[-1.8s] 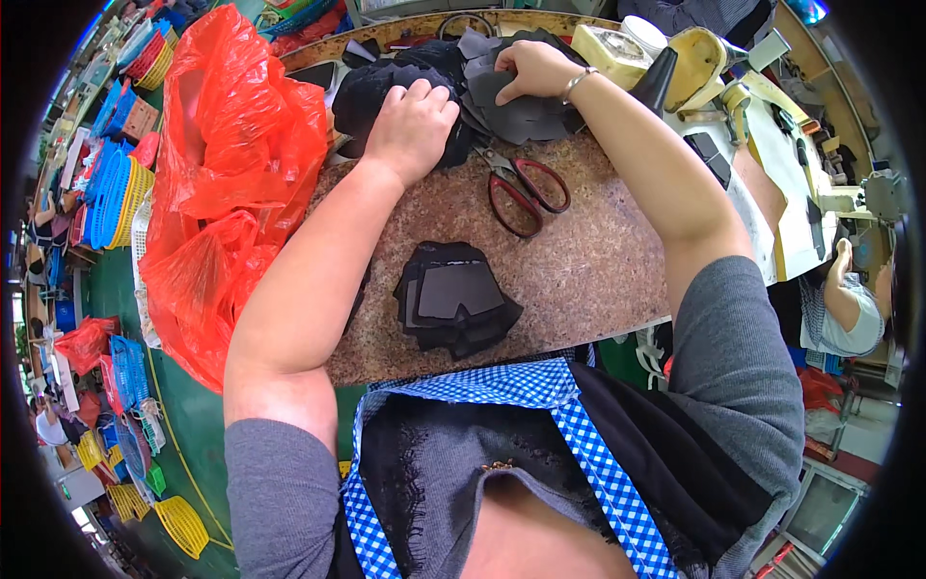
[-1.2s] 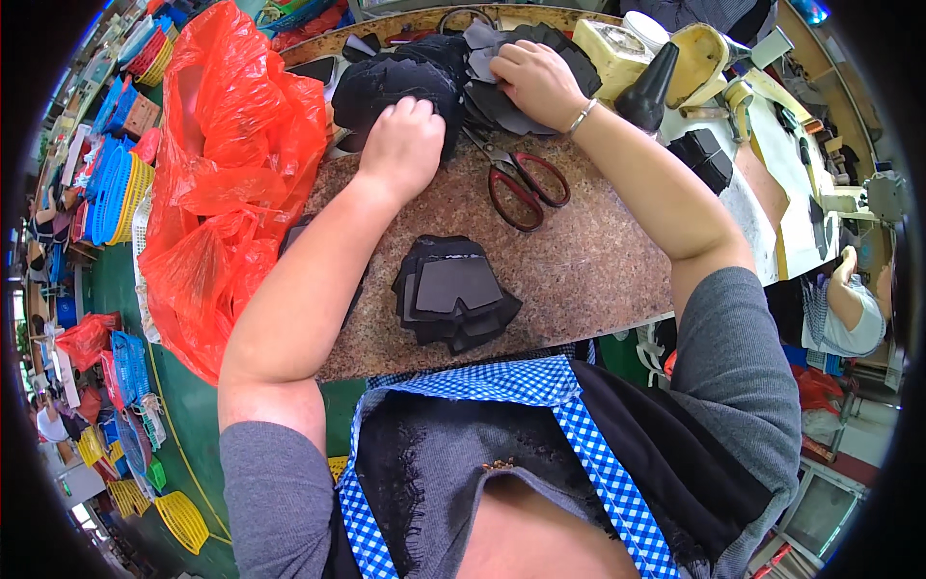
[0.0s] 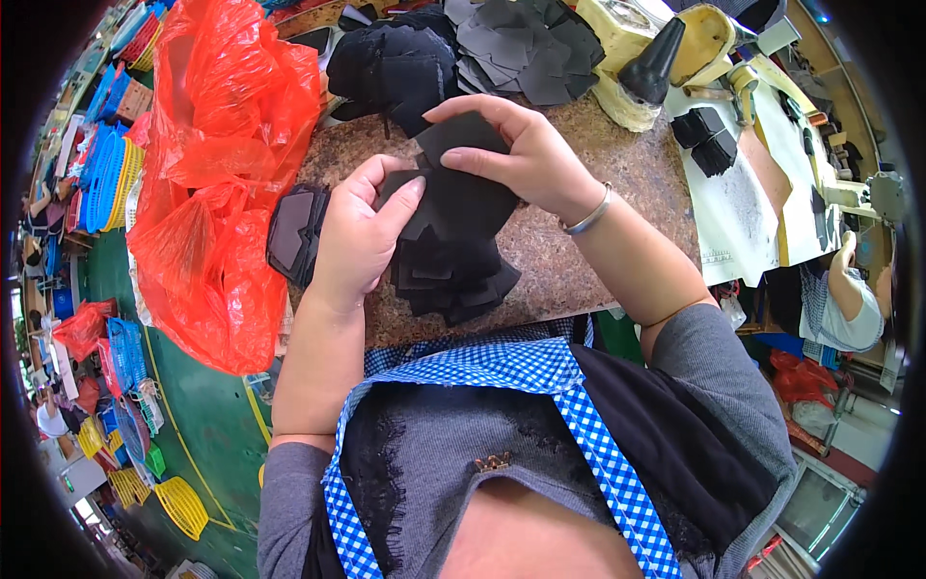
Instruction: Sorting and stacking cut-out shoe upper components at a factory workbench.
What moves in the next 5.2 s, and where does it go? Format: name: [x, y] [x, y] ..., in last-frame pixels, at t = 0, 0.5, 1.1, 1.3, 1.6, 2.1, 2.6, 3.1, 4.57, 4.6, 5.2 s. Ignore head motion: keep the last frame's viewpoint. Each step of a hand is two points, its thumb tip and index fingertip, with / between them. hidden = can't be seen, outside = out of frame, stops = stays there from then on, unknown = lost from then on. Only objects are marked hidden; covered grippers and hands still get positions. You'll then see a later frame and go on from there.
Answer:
grey notched reinforcement piece: [456, 181] [434, 231] [401, 196] [417, 179] [388, 147] [356, 163] [378, 165] [350, 160] [409, 223] [412, 224] [388, 226]
grey notched reinforcement piece: hidden hidden hidden hidden hidden hidden [423, 176] [440, 167] [482, 123] stops
left hand: [417, 181]/[420, 170] [416, 190]/[413, 183] [386, 151]/[391, 154] [371, 146]/[373, 146] [356, 158]/[379, 140] [389, 183]/[393, 161] [398, 186]/[392, 167] [325, 163]/[323, 153] [376, 183]/[388, 174] [378, 183]/[391, 175] [364, 167]/[375, 166]
right hand: [452, 158]/[439, 121] [448, 190]/[437, 177] [454, 231]/[438, 208] [450, 198]/[472, 114] [429, 207]/[434, 157] [426, 188]/[434, 151] [440, 176]/[448, 170] [471, 151]/[466, 149] [412, 186]/[407, 173] [413, 185]/[408, 172] [422, 212]/[415, 203]

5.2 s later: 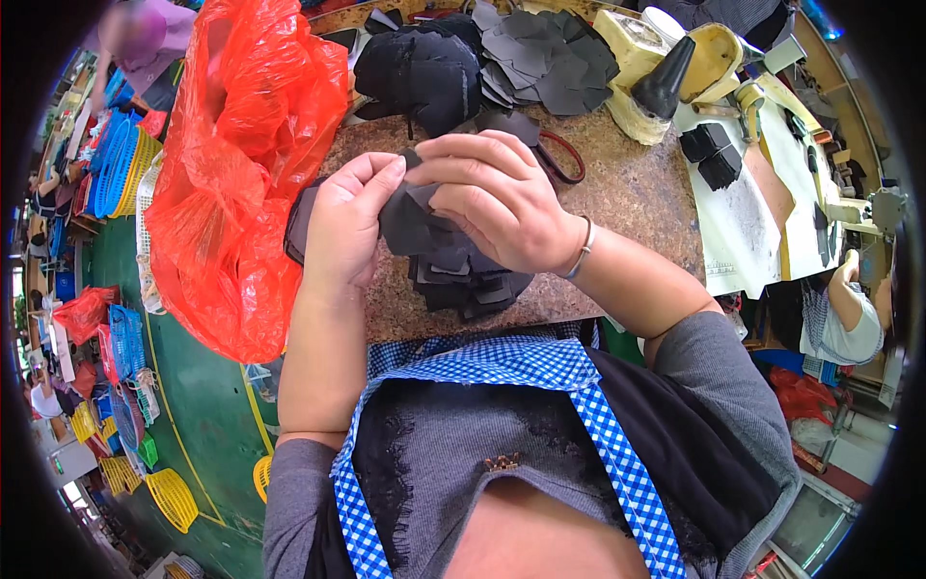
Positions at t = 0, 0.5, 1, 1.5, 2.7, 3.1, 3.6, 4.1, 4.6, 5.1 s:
stack of layered black and grey cut-outs: [469, 284] [469, 284] [469, 284] [469, 284] [469, 284] [470, 264] [482, 322] [315, 178] stops
black notched fabric piece: [468, 242] [468, 242] [468, 242] [468, 242] [468, 242] [470, 210] hidden hidden hidden hidden
grey notched reinforcement piece: [415, 217] [406, 206] [375, 184] [465, 219] [463, 233] [463, 237] [377, 191] [308, 158] stops
grey notched reinforcement piece: hidden [435, 224] [529, 187] [544, 248] hidden hidden hidden hidden hidden [567, 146]
black notched fabric piece: hidden hidden hidden hidden hidden hidden hidden [435, 107] [439, 147] [456, 195]
left hand: [394, 160]/[404, 160] [405, 156]/[417, 159] [358, 139]/[361, 124] [445, 218]/[440, 201] [453, 237]/[434, 219] [462, 268]/[451, 201] [480, 357]/[476, 285] [305, 166]/[281, 158] [432, 142]/[424, 103] [449, 190]/[426, 156]
right hand: [449, 205]/[446, 195] [447, 215]/[441, 202] [502, 195]/[506, 160] [487, 211]/[488, 215] [507, 263]/[505, 236] [498, 255]/[512, 225] [514, 349]/[492, 290] [444, 104]/[456, 79] [451, 117]/[449, 111] [559, 95]/[530, 105]

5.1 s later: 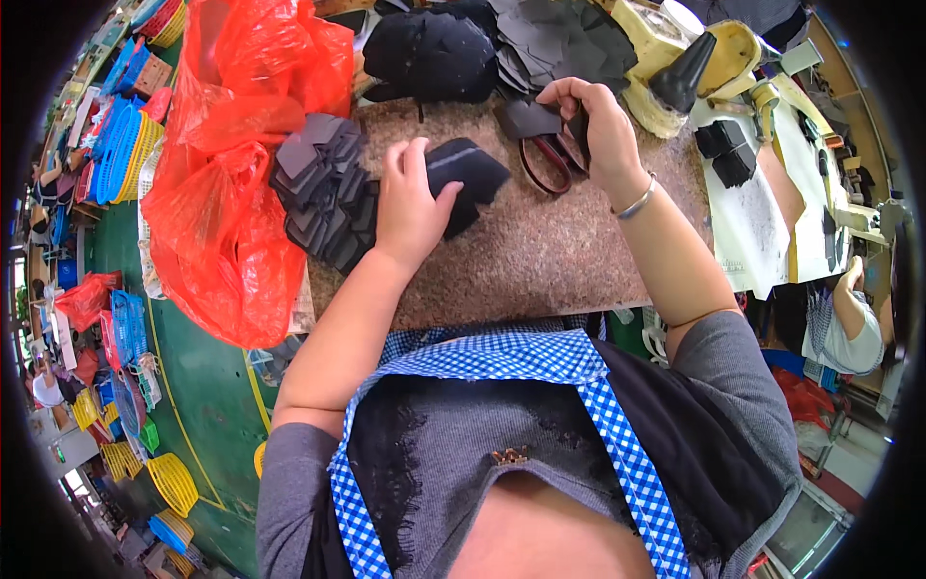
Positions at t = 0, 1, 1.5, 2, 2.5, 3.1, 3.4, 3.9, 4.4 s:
grey notched reinforcement piece: [528, 119] [528, 119] [528, 119] [528, 119] [528, 119] [511, 118] [502, 138] [457, 186] [463, 202]
grey notched reinforcement piece: [579, 133] [457, 192] [470, 195] [473, 198] [472, 194] [310, 147] stops
black notched fabric piece: [464, 181] [453, 170] [448, 172] [452, 173] [451, 172] hidden hidden hidden hidden
left hand: [458, 176]/[434, 141] [448, 207]/[424, 188] [456, 236]/[452, 206] [440, 217]/[445, 193] [442, 226]/[449, 211] [313, 184]/[307, 173] [446, 205]/[427, 177] [451, 204]/[427, 184] [453, 222]/[435, 189]
right hand: [572, 82]/[542, 91] [477, 186]/[494, 165] [511, 201]/[496, 189] [486, 284]/[462, 263] [496, 254]/[478, 242] [535, 146]/[522, 124] [526, 124]/[516, 116] [476, 190]/[460, 137] [493, 201]/[473, 182]

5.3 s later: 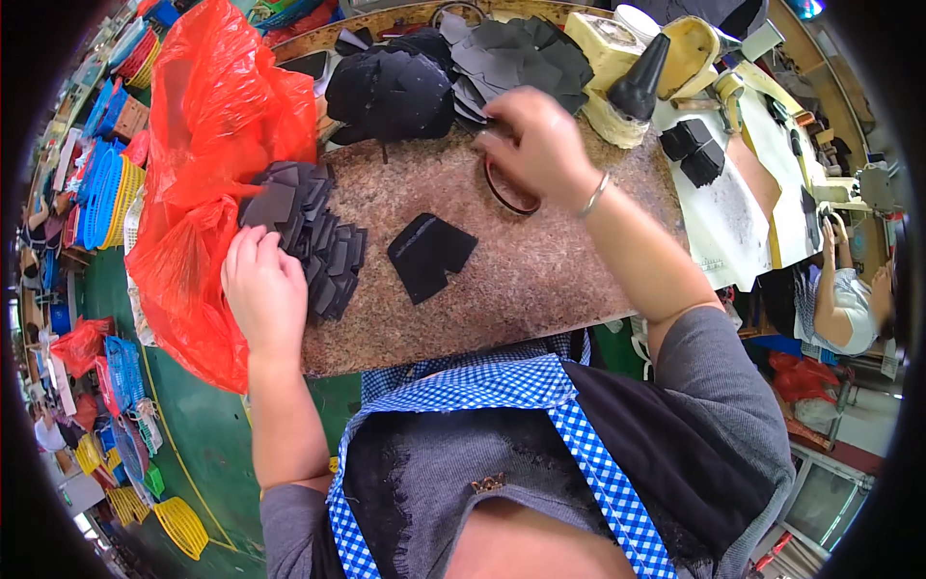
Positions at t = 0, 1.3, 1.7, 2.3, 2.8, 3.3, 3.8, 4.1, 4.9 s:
small bunch of grey cut-outs: [477, 98] [472, 165] [395, 177] [385, 171] stops
grey notched reinforcement piece: hidden hidden [543, 154] [499, 127] [501, 139] stops
grey notched reinforcement piece: hidden hidden hidden [449, 225] [423, 249] [427, 244] [423, 234] [418, 232] [471, 162]
left hand: [279, 248]/[274, 230] [502, 182]/[454, 126] [387, 154]/[366, 124] [423, 232]/[417, 227] [420, 234]/[409, 225] [409, 234]/[406, 237] [395, 236]/[396, 226] [384, 239]/[384, 228] [393, 254]/[379, 238]
right hand: [487, 144]/[494, 122] [527, 181]/[527, 164] [560, 155]/[572, 140] [509, 133]/[512, 113] [437, 242]/[439, 231] [430, 226]/[432, 219] [432, 212]/[447, 208] [440, 203]/[454, 199] [432, 280]/[421, 218]

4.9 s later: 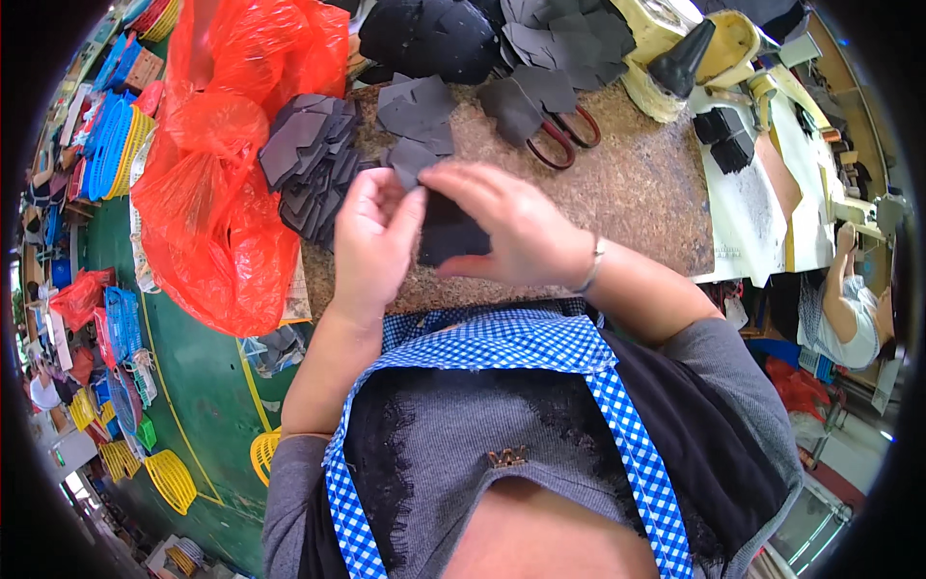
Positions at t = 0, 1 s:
left hand: [419, 193]/[405, 176] [436, 257]/[445, 234]
right hand: [458, 224]/[454, 157] [497, 243]/[479, 226]

